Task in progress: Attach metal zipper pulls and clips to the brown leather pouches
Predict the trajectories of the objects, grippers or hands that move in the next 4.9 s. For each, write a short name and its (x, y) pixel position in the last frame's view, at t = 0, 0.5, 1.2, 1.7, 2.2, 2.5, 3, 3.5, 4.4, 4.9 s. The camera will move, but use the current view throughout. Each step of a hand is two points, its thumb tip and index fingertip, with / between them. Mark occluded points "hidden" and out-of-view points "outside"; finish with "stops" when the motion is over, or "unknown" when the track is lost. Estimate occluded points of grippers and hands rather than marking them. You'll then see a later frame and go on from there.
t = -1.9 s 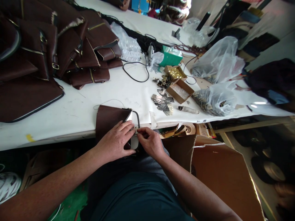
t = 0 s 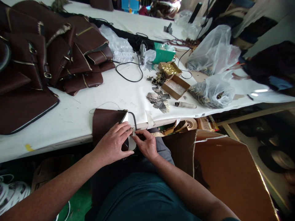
metal-tipped hand tool: (185, 105) (185, 105) (185, 105) (185, 105) (185, 105) (185, 105) (185, 105) (185, 105) (185, 105) (189, 97)
left hand: (132, 149)/(134, 131) (132, 149)/(134, 131) (132, 150)/(134, 131) (134, 149)/(134, 130) (133, 150)/(132, 129) (131, 150)/(131, 126) (131, 150)/(130, 120) (131, 151)/(131, 124) (131, 150)/(134, 132) (132, 150)/(135, 131)
right hand: (133, 135)/(135, 134) (133, 136)/(134, 136) (132, 137)/(132, 137) (134, 134)/(134, 131) (128, 133)/(132, 130) (128, 133)/(131, 128) (128, 134)/(130, 130) (131, 135)/(130, 133) (146, 122)/(146, 118) (185, 98)/(186, 96)

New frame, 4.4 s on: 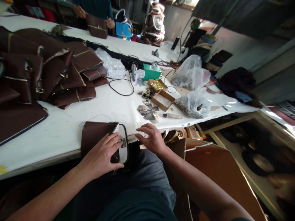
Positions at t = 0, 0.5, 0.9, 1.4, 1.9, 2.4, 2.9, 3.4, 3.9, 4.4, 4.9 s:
brown leather pouch: (101, 141) (103, 140) (102, 140) (102, 139) (101, 140) (101, 140) (104, 143) (130, 165) (136, 154) (131, 150) (133, 148)
small metal backing plate: (123, 142) (125, 142) (125, 142) (123, 142) (124, 144) (123, 143) (125, 143) (124, 146) (123, 149) (116, 145) (118, 144)
metal-tipped hand tool: (172, 116) (174, 109) (129, 128) (126, 126) (125, 134) (125, 134) (135, 152) (136, 142) (129, 134) (131, 131) (131, 126)
left hand: (123, 162)/(126, 143) (124, 162)/(127, 142) (125, 162)/(125, 141) (124, 161)/(124, 140) (124, 162)/(125, 140) (123, 161)/(125, 136) (125, 163)/(125, 145) (119, 154)/(115, 157) (128, 160)/(124, 156) (125, 149)/(118, 149) (125, 147)/(124, 149)
right hand: (138, 133)/(137, 129) (171, 110)/(172, 108) (128, 109)/(132, 121) (117, 116)/(125, 126) (115, 126)/(123, 135) (112, 131)/(120, 139) (125, 152)/(129, 152) (136, 154)/(132, 153) (129, 143)/(127, 141) (117, 130)/(123, 139) (119, 119)/(124, 129)

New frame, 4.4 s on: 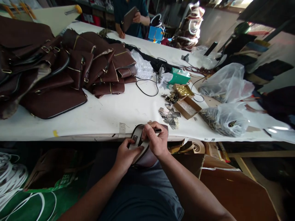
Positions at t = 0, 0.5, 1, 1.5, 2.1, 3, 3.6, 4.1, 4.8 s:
brown leather pouch: (148, 149) (150, 147) (152, 148) (154, 146) (147, 154) (139, 147) (138, 146) (135, 145) (135, 146)
small metal backing plate: (135, 140) (136, 140) (136, 139) (137, 140) (134, 142) (145, 131) stops
metal-tipped hand tool: (153, 131) (153, 127) (152, 126) (146, 129) (178, 124) (197, 125) stops
left hand: (143, 147)/(135, 144) (142, 144)/(140, 146) (146, 141)/(143, 144) (144, 143)/(142, 146) (144, 148)/(138, 147) (142, 138)/(140, 136) (142, 140)/(139, 136) (141, 141)/(138, 136) (145, 136)/(138, 136)
right hand: (144, 126)/(146, 136) (146, 117)/(147, 127) (146, 115)/(148, 125) (140, 123)/(143, 132) (188, 113)/(184, 123) (196, 142)/(191, 146) (192, 144)/(192, 150) (142, 136)/(147, 138) (148, 135)/(148, 137)

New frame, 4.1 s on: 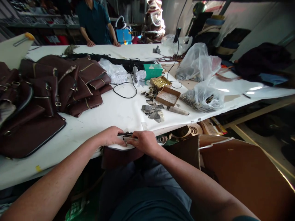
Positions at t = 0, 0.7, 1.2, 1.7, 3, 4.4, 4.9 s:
brown leather pouch: (122, 151) (123, 153) (125, 154) (126, 155) (145, 159) hidden hidden
brown leather pouch with front zipper: hidden hidden hidden hidden hidden (51, 110) (44, 109)
left hand: (127, 146)/(124, 142) (130, 140)/(125, 142) (133, 140)/(129, 135) (132, 137)/(131, 136) (144, 140)/(138, 144) (59, 102)/(56, 97) (53, 98)/(50, 99)
right hand: (127, 141)/(133, 140) (132, 138)/(135, 139) (134, 138)/(137, 138) (134, 141)/(135, 141) (183, 131)/(179, 134) unknown

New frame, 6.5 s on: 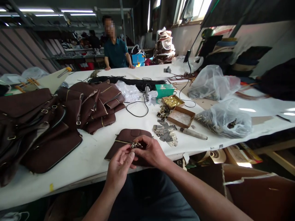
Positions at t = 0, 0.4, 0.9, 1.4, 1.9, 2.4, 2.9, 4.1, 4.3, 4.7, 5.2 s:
gold metal clasp: (135, 145) (129, 171) (127, 184) (128, 179) (128, 184) (132, 185) (138, 182) (130, 198) (134, 206) (133, 209) (135, 189)
left hand: (133, 153)/(131, 145) (125, 171)/(127, 165) (120, 173)/(124, 171) (124, 178)/(121, 168) (124, 187)/(123, 176) (130, 187)/(127, 177) (131, 186)/(134, 186) (129, 213)/(128, 204) (125, 203)/(128, 189) (130, 197)/(132, 199) (133, 179)/(133, 182)
right hand: (132, 149)/(134, 143) (127, 181)/(128, 169) (132, 205)/(129, 179) (134, 188)/(138, 181) (137, 198)/(133, 202) (137, 202)/(139, 205) (138, 188)/(139, 183) (132, 205)/(133, 212) (134, 213)/(135, 217) outside (139, 198)/(139, 199)

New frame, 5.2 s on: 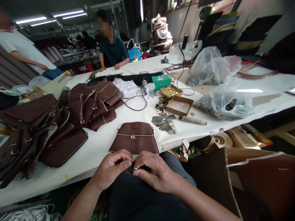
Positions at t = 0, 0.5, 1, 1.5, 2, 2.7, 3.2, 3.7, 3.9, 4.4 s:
brown leather pouch with front zipper: (135, 138) (132, 138) (129, 150) (124, 167) (132, 162) (130, 178) (132, 174) (138, 158) stops
gold metal clasp: (132, 168) (140, 139) (139, 141) (128, 149) (134, 152) (136, 159) (134, 158) hidden hidden hidden
left hand: (130, 160)/(132, 164) (136, 127)/(134, 122) (126, 139)/(127, 134) (123, 153)/(126, 149) (131, 155)/(140, 149) (129, 160)/(134, 152) (132, 160)/(139, 150) (137, 163)/(146, 150) (137, 165)/(146, 152) (134, 160)/(143, 152)
right hand: (135, 173)/(135, 174) (141, 140)/(142, 142) (139, 143)/(141, 145) (130, 150)/(132, 152) (136, 155)/(140, 156) (138, 159)/(140, 161) (137, 157)/(140, 160) (138, 164)/(143, 164) (139, 166)/(143, 165) (137, 163)/(141, 162)

